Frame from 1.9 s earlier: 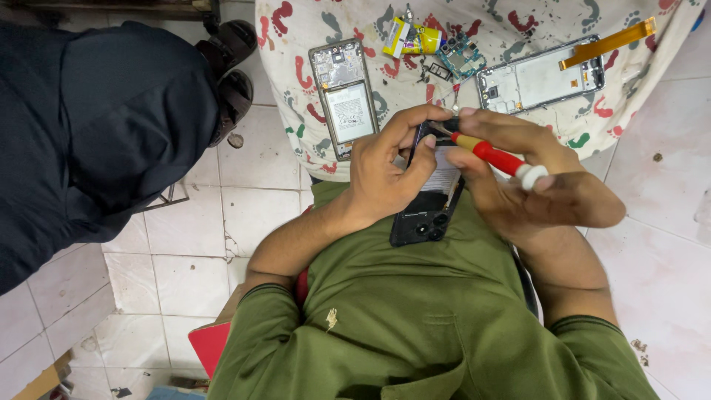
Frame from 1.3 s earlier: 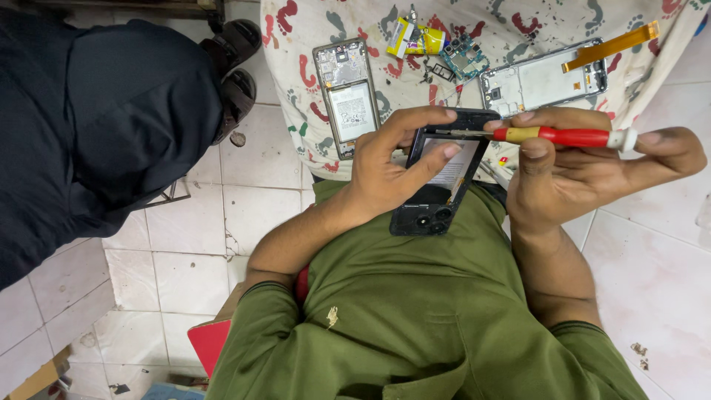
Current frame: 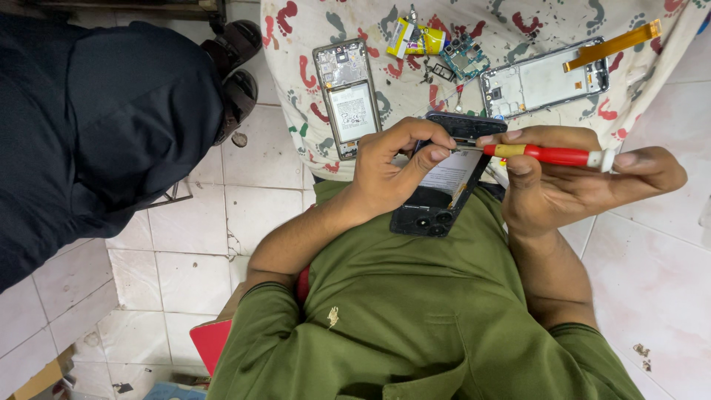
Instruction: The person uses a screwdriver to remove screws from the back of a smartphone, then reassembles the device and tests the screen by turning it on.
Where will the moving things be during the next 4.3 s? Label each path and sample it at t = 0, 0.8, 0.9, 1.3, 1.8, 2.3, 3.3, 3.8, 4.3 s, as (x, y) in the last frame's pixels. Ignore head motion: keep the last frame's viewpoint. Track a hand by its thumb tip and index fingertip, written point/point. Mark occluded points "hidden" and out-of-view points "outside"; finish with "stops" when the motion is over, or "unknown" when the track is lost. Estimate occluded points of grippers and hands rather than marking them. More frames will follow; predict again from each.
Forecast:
red and yellow screwdriver: (533, 153) (522, 180) (522, 177) (542, 156) (539, 156) (497, 159) (512, 149) (516, 119) (526, 141)
left hand: (444, 150)/(444, 140) (433, 136)/(434, 135) (433, 135)/(435, 134) (427, 139)/(438, 98) (428, 146)/(426, 93) (434, 136)/(434, 98) (432, 137)/(434, 105) (426, 131)/(432, 100) (435, 142)/(434, 129)
right hand: (517, 150)/(608, 160) (508, 172)/(529, 160) (510, 178)/(538, 170) (518, 151)/(557, 145) (512, 149)/(558, 141) (469, 145)/(552, 153) (473, 140)/(520, 144) (493, 127)/(578, 127) (512, 147)/(600, 148)

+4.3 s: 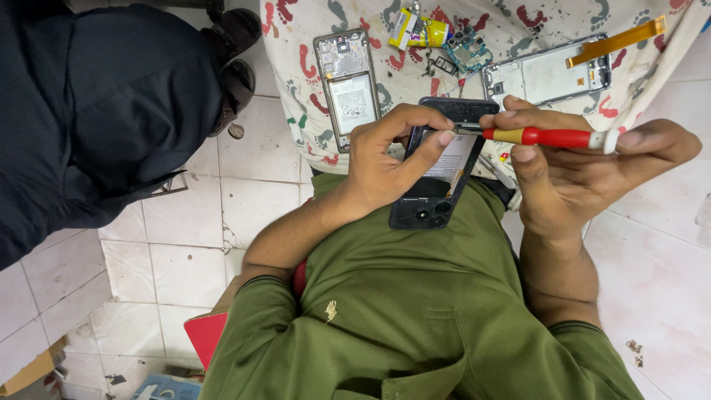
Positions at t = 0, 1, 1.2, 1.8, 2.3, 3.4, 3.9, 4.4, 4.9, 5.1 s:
dark smartphone with open back: (441, 167) (446, 168) (447, 167) (446, 165) (445, 167) (443, 175) (449, 170) (452, 166) (457, 151) (458, 153)
red and yellow screwdriver: (535, 136) (546, 155) (548, 142) (556, 147) (539, 149) (511, 126) (523, 128) (530, 113) (545, 134) (547, 135)
left hand: (442, 136)/(442, 123) (445, 141)/(441, 130) (452, 139)/(450, 120) (455, 148)/(447, 83) (453, 148)/(450, 86) (448, 140)/(444, 85) (454, 130)/(448, 73) (457, 127)/(464, 67) (472, 117)/(482, 100) (471, 131)/(483, 112)
right hand: (521, 141)/(611, 143) (532, 150)/(665, 141) (532, 146)/(680, 139) (531, 148)/(606, 157) (509, 136)/(603, 164) (506, 144)/(566, 146) (487, 126)/(570, 125) (508, 122)/(585, 128) (520, 140)/(611, 157) (521, 145)/(613, 154)

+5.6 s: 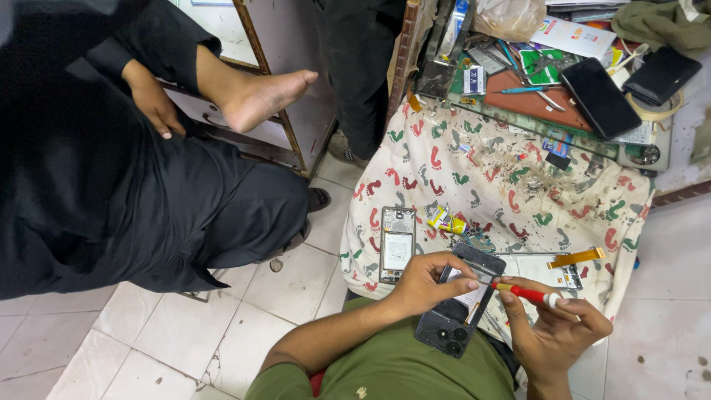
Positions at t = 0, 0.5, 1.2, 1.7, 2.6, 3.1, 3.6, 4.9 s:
red and yellow screwdriver: (520, 291) (527, 289) (520, 285) (526, 289) (522, 286) (523, 285) (538, 292) (523, 276)
left hand: (471, 286)/(473, 279) (467, 278)/(469, 273) (467, 275)/(468, 273) (467, 271)/(469, 273) (468, 272)/(469, 274) (468, 272)/(469, 274) (447, 248)/(466, 236) (441, 237)/(484, 242)
right hand: (507, 294)/(562, 300) (517, 289)/(572, 303) (512, 287)/(564, 299) (517, 289)/(572, 302) (519, 293)/(564, 297) (518, 290)/(563, 295) (525, 290)/(585, 311) (509, 274)/(558, 290)

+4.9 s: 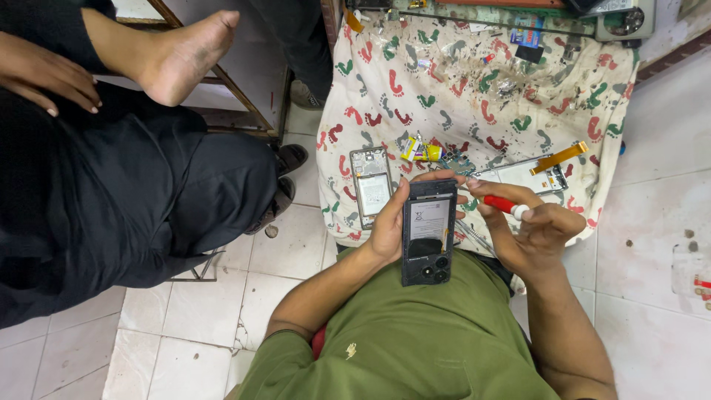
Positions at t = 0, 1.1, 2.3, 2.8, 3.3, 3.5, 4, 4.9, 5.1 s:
red and yellow screwdriver: (492, 201) (476, 198) (500, 202) (493, 211) (502, 216) (501, 214) (508, 212) (499, 211) (499, 212)
left hand: (401, 177)/(452, 171) (395, 176)/(445, 176) (433, 207)/(435, 185) (436, 214)/(432, 206) (436, 216)/(429, 207) (436, 216)/(429, 207) (446, 218)/(441, 208) (439, 210)/(430, 166) unknown
right hand: (478, 201)/(529, 209) (469, 202)/(507, 205) (497, 203)/(554, 203) (494, 215)/(550, 217) (501, 219)/(558, 221) (499, 214)/(556, 216) (501, 211)/(567, 213) (483, 211)/(542, 221) (482, 208)/(538, 220)

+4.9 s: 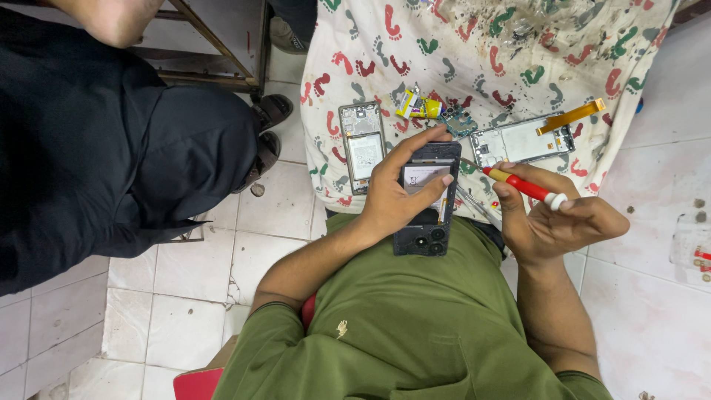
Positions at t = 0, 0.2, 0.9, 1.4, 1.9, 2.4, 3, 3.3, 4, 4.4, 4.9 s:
dark smartphone with open back: (427, 199) (427, 199) (427, 201) (430, 202) (429, 203) (427, 205) (476, 200) (413, 177) (438, 204) stops
red and yellow screwdriver: (517, 182) (516, 183) (497, 179) (497, 180) (499, 176) (501, 181) (603, 199) (598, 206) (520, 178) (525, 190) (532, 204)
right hand: (497, 182)/(566, 196) (497, 178)/(562, 195) (471, 172)/(543, 187) (484, 180)/(532, 189) (482, 181)/(536, 190) (472, 173)/(539, 192) (592, 186)/(675, 209) (591, 196)/(679, 217) (524, 173)/(573, 173) (511, 183)/(570, 190) (515, 211)/(574, 194)

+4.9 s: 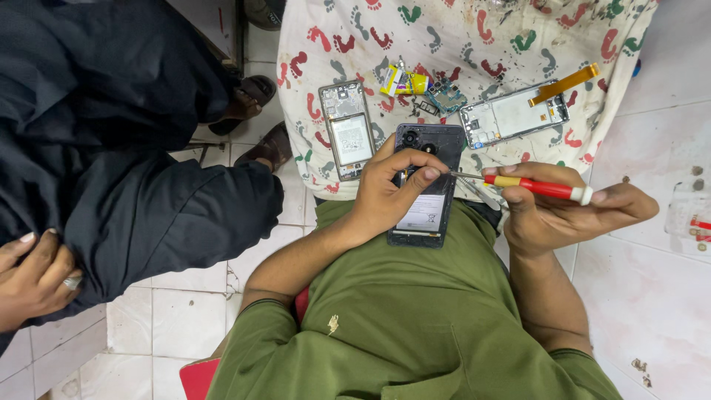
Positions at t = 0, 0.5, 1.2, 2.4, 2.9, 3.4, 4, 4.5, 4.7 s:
red and yellow screwdriver: (524, 183) (513, 185) (511, 180) (518, 188) (509, 201) (507, 197) (508, 195) (491, 208) (504, 187)
right hand: (506, 192)/(570, 170) (503, 185)/(572, 192) (501, 177)/(575, 184) (506, 190)/(564, 185) (488, 198)/(550, 202) (485, 191)/(552, 199) (488, 191)/(556, 205) (457, 209)/(481, 190) (481, 186)/(553, 201)

